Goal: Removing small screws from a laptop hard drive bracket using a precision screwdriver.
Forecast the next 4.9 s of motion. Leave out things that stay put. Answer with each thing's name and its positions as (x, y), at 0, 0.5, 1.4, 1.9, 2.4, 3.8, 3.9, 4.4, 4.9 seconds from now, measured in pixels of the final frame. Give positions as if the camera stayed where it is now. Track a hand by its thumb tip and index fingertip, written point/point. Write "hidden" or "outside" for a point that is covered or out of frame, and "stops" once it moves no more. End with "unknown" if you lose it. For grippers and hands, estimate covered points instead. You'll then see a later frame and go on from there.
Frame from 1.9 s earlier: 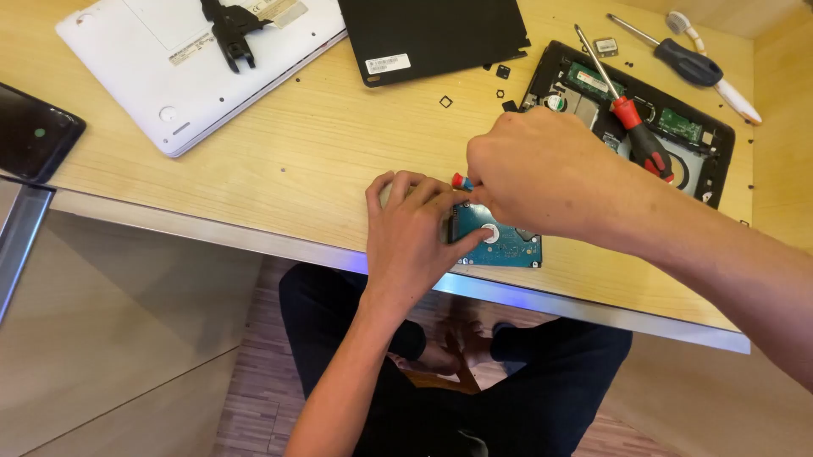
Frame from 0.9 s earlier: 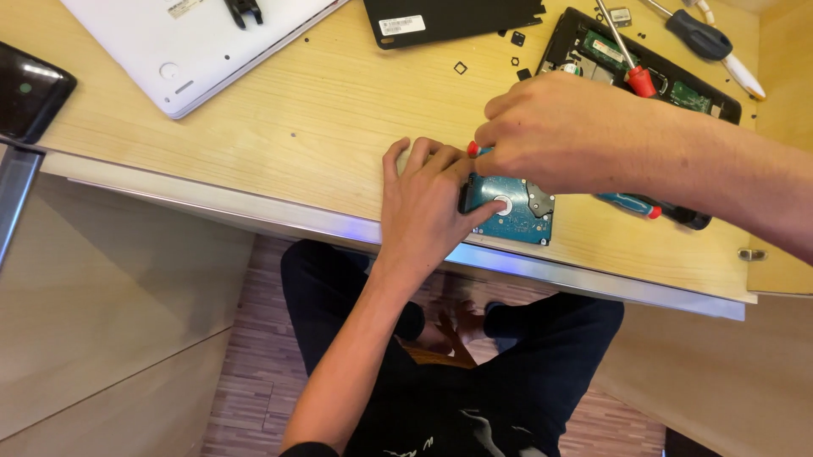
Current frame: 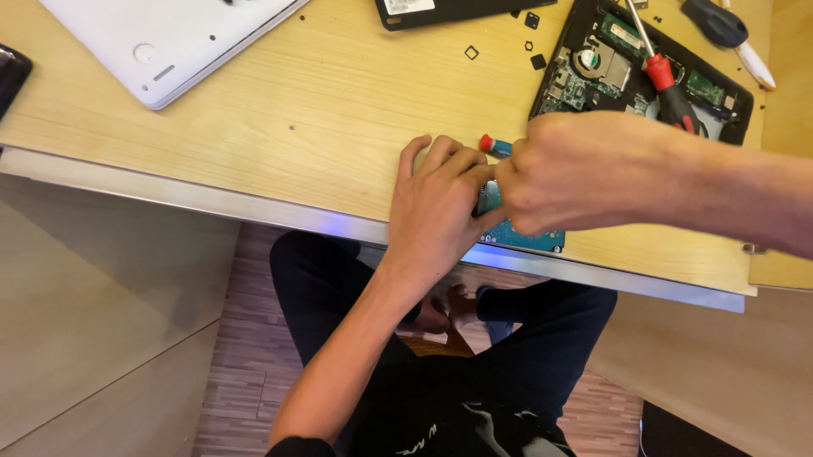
laptop hard drive with blue circuit board: (514, 230) (521, 215) (517, 224) (521, 219) (519, 242) (519, 223) (520, 221) (517, 201) (524, 185)
teal precision screwdriver: (505, 167) (506, 169) (508, 172) (510, 174) hidden (614, 240) (621, 247) (604, 260) (580, 267)
left hand: (514, 208)/(490, 182) (518, 214)/(498, 173) (517, 225)/(496, 183) (519, 220)/(497, 175) (505, 214)/(490, 185) (506, 258)/(527, 183) (511, 254)/(523, 190) (509, 259)/(532, 146) (509, 225)/(517, 146)
right hand: (533, 175)/(575, 193) (531, 146)/(527, 187) (552, 164)/(541, 164) (538, 155)/(528, 176) (508, 187)/(552, 192) (603, 247)/(580, 236) (616, 254)/(587, 239) (600, 268)/(576, 246) (580, 274)/(566, 245)

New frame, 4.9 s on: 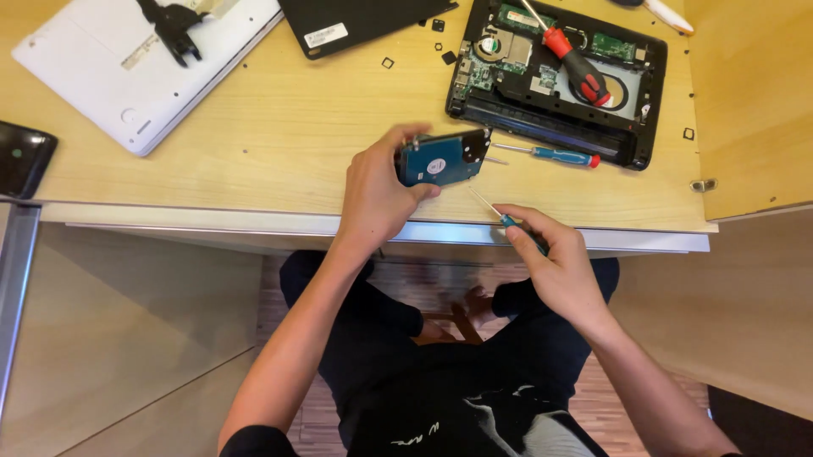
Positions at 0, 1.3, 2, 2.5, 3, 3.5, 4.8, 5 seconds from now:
laptop hard drive with blue circuit board: (442, 159) (467, 172) (472, 163) stops
teal precision screwdriver: (509, 222) (518, 222) (511, 212) (515, 210) (500, 192) stops
left hand: (439, 196)/(427, 126) (476, 187)/(465, 176) (470, 181)/(461, 168) (469, 178)/(456, 166) (468, 181)/(455, 163) stops
right hand: (511, 228)/(493, 206) (517, 224)/(501, 194) (507, 216)/(491, 182) (501, 214)/(501, 200) (517, 208)/(511, 215) (511, 211)/(508, 204) (510, 203)/(520, 227) (515, 211)/(515, 221)

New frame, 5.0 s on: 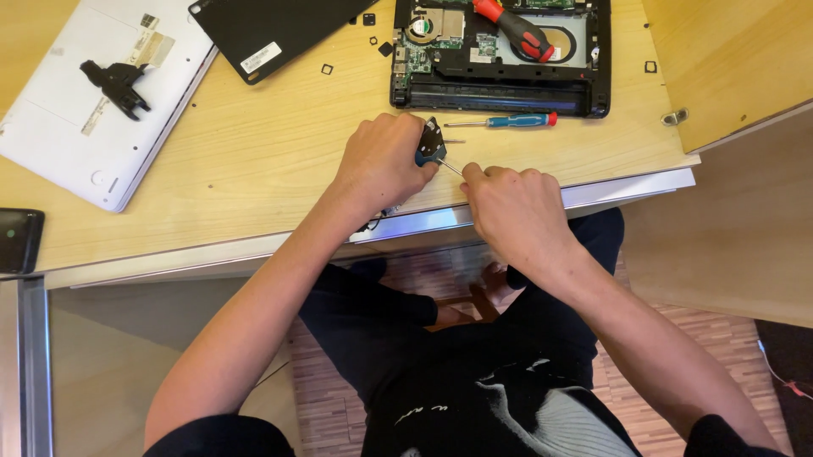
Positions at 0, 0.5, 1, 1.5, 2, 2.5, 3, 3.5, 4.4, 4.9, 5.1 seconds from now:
laptop hard drive with blue circuit board: (427, 150) (427, 147) (427, 147) (416, 162) (410, 176) (413, 183) (401, 187) (393, 199) (397, 165) (403, 161) (405, 162)
teal precision screwdriver: (456, 171) (457, 172) (458, 169) (459, 169) (458, 174) (488, 159) (468, 133) (222, 156) (477, 186) (450, 215) (450, 215)
left hand: (428, 167)/(414, 146) (426, 168)/(413, 146) (427, 167)/(413, 145) (429, 169)/(414, 149) (427, 182)/(420, 132) (430, 187)/(421, 147) (413, 243)/(373, 125) (408, 228)/(370, 168) (404, 214)/(364, 154) (408, 195)/(386, 155) (409, 191)/(393, 156)
right hand: (478, 188)/(481, 197) (472, 185)/(480, 192) (480, 188)/(483, 193) (489, 192)/(472, 172) (487, 193)/(467, 176) (474, 172)/(472, 160) (460, 150)/(459, 142) (239, 161)/(245, 159) (475, 200)/(449, 161) (445, 227)/(423, 199) (446, 229)/(423, 202)

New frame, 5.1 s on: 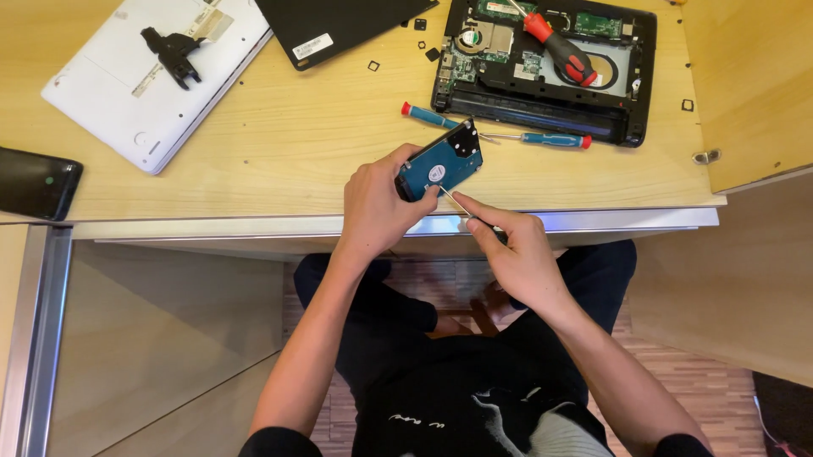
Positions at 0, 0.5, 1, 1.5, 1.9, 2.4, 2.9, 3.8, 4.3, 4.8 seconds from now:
teal precision screwdriver: (478, 220) (480, 217) (476, 216) (462, 204) (458, 195) (469, 203) (476, 207) (435, 179) (477, 214) (442, 185)
left hand: (440, 191)/(428, 156) (436, 186)/(420, 195) (435, 193)/(431, 188) (436, 193)/(438, 178) (436, 190)/(433, 177) (431, 183)/(434, 174) (431, 182)/(427, 179) (423, 178)/(423, 177) (428, 183)/(429, 170) (428, 176)/(420, 178)
right hand: (472, 233)/(453, 203) (475, 225)/(456, 197) (478, 222)/(461, 197) (482, 217)/(464, 185) (472, 215)/(456, 190) (461, 211)/(448, 186) (468, 216)/(454, 183) (480, 216)/(442, 182) (481, 214)/(455, 197) (463, 207)/(442, 200)

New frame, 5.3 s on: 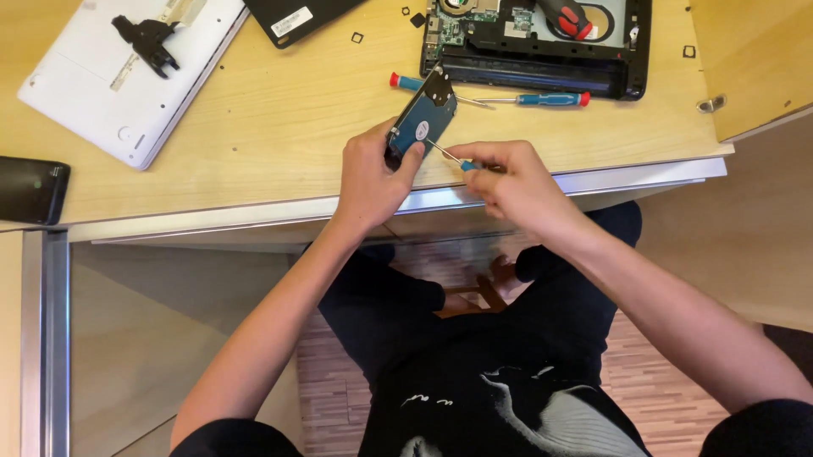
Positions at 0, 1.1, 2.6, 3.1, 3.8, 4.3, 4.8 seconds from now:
laptop hard drive with blue circuit board: (423, 119) (425, 119) (430, 121) (437, 127) stops
teal precision screwdriver: (466, 165) (445, 156) (485, 183) (473, 208) (468, 202) stops
left hand: (418, 142)/(411, 155) (426, 120)/(408, 158) (432, 122)/(413, 157) (438, 125)/(426, 111) stops
right hand: (469, 179)/(446, 153) (462, 177)/(448, 151) (490, 202)/(466, 170) (478, 216)/(456, 188) (471, 210)/(451, 184) stops

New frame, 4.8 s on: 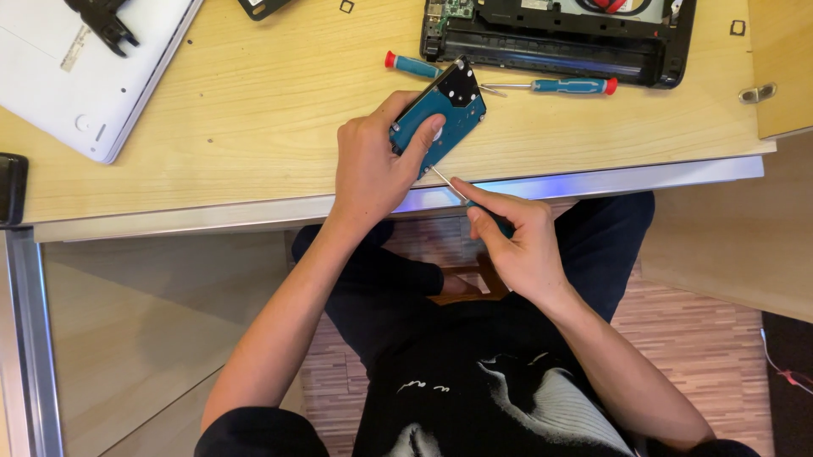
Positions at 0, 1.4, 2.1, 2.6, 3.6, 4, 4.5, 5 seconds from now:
laptop hard drive with blue circuit board: (440, 117) (441, 107) (442, 103) (439, 105) (438, 106) (465, 136) (474, 137) (460, 114)
teal precision screwdriver: (470, 204) (471, 196) (483, 194) (474, 202) (475, 192) (487, 232) (492, 233) (479, 198)
left hand: (440, 117)/(430, 105) (440, 107)/(433, 102) (442, 105)/(435, 107) (437, 105)/(430, 107) (436, 104)/(431, 113) (468, 157)/(449, 150) (470, 157)/(444, 169) (459, 125)/(431, 158)
right hand: (474, 210)/(452, 183) (469, 212)/(451, 166) (469, 180)/(445, 168) (479, 199)/(449, 179) (476, 210)/(452, 172) (491, 226)/(464, 208) (484, 216)/(462, 197) (496, 213)/(457, 177)

